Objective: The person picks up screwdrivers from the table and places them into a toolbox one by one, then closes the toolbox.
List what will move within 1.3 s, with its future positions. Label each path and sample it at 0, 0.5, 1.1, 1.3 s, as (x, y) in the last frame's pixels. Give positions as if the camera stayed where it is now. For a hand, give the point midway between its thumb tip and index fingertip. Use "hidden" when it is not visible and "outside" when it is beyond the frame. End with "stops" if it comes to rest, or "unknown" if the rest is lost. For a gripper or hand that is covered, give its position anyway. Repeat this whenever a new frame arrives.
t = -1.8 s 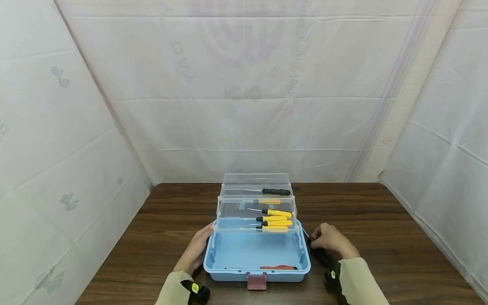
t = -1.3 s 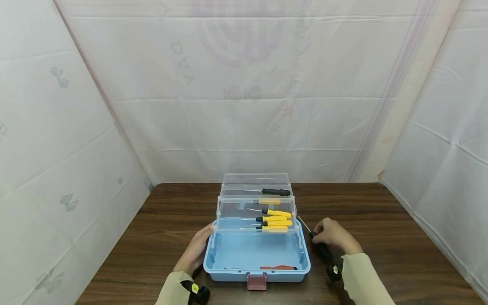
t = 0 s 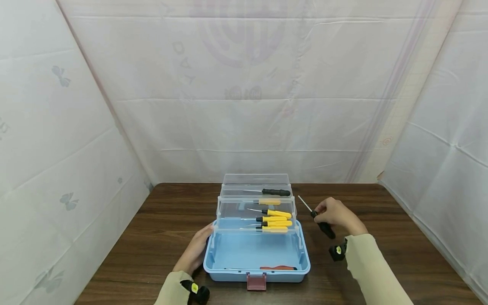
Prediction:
black-handled screwdriver: (319, 221) (317, 213) (310, 205) hidden
right hand: (311, 219) (308, 212) (300, 202) unknown

